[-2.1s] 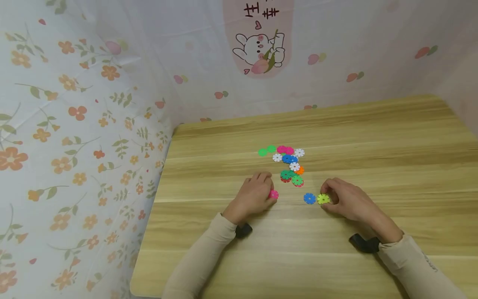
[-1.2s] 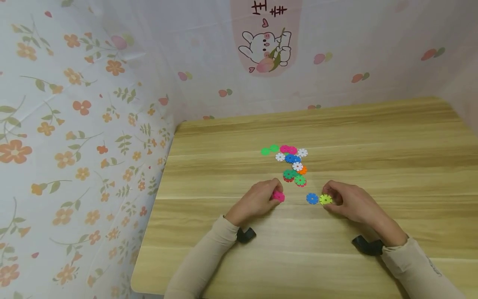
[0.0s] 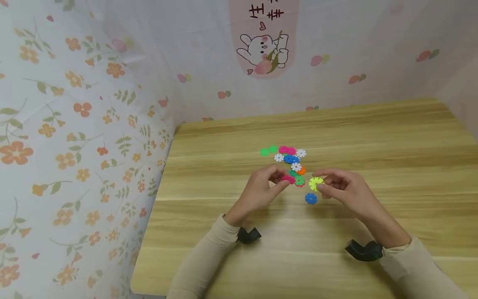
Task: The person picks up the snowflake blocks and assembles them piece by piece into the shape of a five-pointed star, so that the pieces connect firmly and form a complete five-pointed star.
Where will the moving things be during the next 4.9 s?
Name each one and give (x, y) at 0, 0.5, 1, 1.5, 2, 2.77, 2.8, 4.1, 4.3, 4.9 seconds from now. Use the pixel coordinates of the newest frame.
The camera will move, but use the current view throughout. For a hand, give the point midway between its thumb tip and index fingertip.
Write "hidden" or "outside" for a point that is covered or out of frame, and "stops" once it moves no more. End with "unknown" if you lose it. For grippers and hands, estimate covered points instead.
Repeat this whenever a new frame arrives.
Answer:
yellow snowflake block: (316, 184) (310, 178) (308, 178) (307, 179) (305, 180) (299, 179) (299, 179) (299, 180) stops
right hand: (320, 182) (315, 175) (313, 175) (312, 176) (309, 178) (315, 182) (315, 182) (314, 203) stops

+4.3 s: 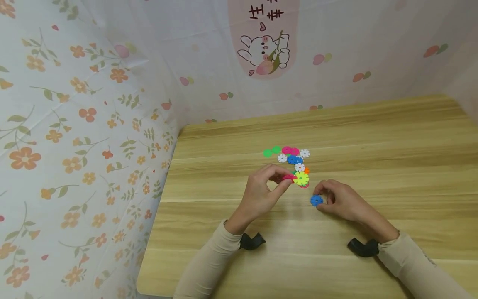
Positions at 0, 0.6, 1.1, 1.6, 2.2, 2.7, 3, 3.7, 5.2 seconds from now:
blue snowflake block: (317, 201) (316, 201) (315, 203) (317, 194) (318, 182) (311, 178) (306, 179) (303, 181) (298, 172)
right hand: (319, 203) (320, 205) (321, 199) (322, 190) (326, 178) (317, 172) (313, 174) (312, 177) (307, 172)

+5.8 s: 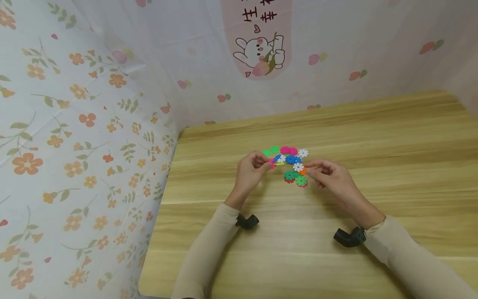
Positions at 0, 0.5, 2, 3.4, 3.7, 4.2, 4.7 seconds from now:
light green snowflake block: (301, 180) (301, 180) (300, 178) (292, 178) (290, 179) (274, 170) (268, 168)
left hand: (272, 163) (271, 164) (272, 167) (292, 178) (291, 183) (277, 173) (272, 170)
right hand: (309, 168) (310, 162) (304, 179) (299, 180) (294, 180) (301, 159) (291, 169)

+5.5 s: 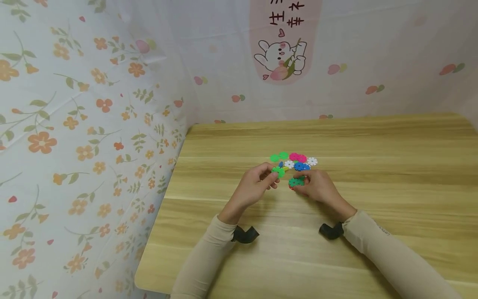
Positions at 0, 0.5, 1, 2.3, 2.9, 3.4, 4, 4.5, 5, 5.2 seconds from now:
light green snowflake block: (279, 172) (280, 172) (284, 173) (295, 172) (294, 174) (292, 173) (288, 168) stops
teal snowflake block: (294, 183) (296, 183) (302, 181) (308, 170) (306, 173) (302, 173) (297, 166) (293, 164) (296, 165) (296, 167)
left hand: (281, 176) (283, 175) (287, 176) (297, 178) (295, 180) (291, 178) (290, 173) stops
right hand: (297, 183) (299, 184) (303, 181) (308, 171) (305, 175) (302, 175) (307, 163) (316, 169) (314, 176) (314, 177)

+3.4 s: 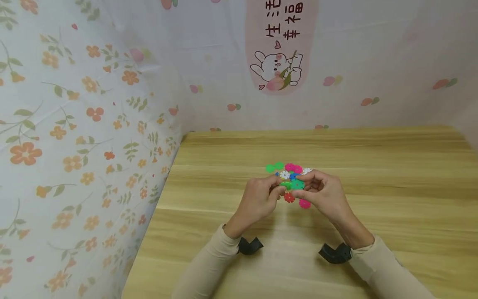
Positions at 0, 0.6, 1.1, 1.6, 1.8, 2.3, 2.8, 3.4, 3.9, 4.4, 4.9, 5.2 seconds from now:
light green snowflake block: (287, 185) (283, 179) (280, 177) (282, 178) (282, 178) (285, 180) (286, 178) (291, 182) stops
teal snowflake block: (297, 185) (292, 178) (289, 175) (291, 177) (291, 178) (294, 179) (295, 179) (296, 184) hidden hidden hidden hidden
white snowflake block: hidden hidden (306, 186) (307, 186) (308, 186) (308, 187) (314, 174) (306, 180) (302, 180) (302, 182) (303, 184) (301, 185)
left hand: (286, 190) (285, 185) (282, 181) (284, 183) (285, 184) (286, 186) (288, 184) (292, 188) stops
right hand: (298, 187) (303, 175) (312, 179) (310, 187) (309, 188) (309, 188) (314, 174) (306, 181) (303, 183) (304, 185) stops

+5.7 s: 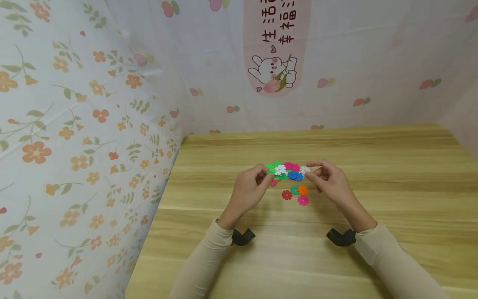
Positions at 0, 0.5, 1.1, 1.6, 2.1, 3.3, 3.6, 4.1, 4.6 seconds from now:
light green snowflake block: (272, 172) (273, 173) (273, 189) (271, 189) (271, 189) hidden hidden (271, 196) (271, 196)
teal snowflake block: (282, 177) (282, 177) (278, 192) (277, 192) hidden hidden hidden hidden hidden
white snowflake block: (280, 170) (282, 172) (279, 185) (277, 184) (275, 184) hidden hidden hidden hidden
orange snowflake block: (302, 190) (302, 190) (303, 190) (303, 191) (302, 191) (293, 186) (289, 182) (279, 175) (276, 174)
left hand: (275, 177) (276, 179) (274, 188) (273, 189) (272, 188) (294, 188) (293, 188) (282, 179) (280, 178)
right hand: (309, 171) (304, 182) (304, 191) (304, 193) (303, 194) (297, 188) (295, 186) (298, 171) (293, 182)

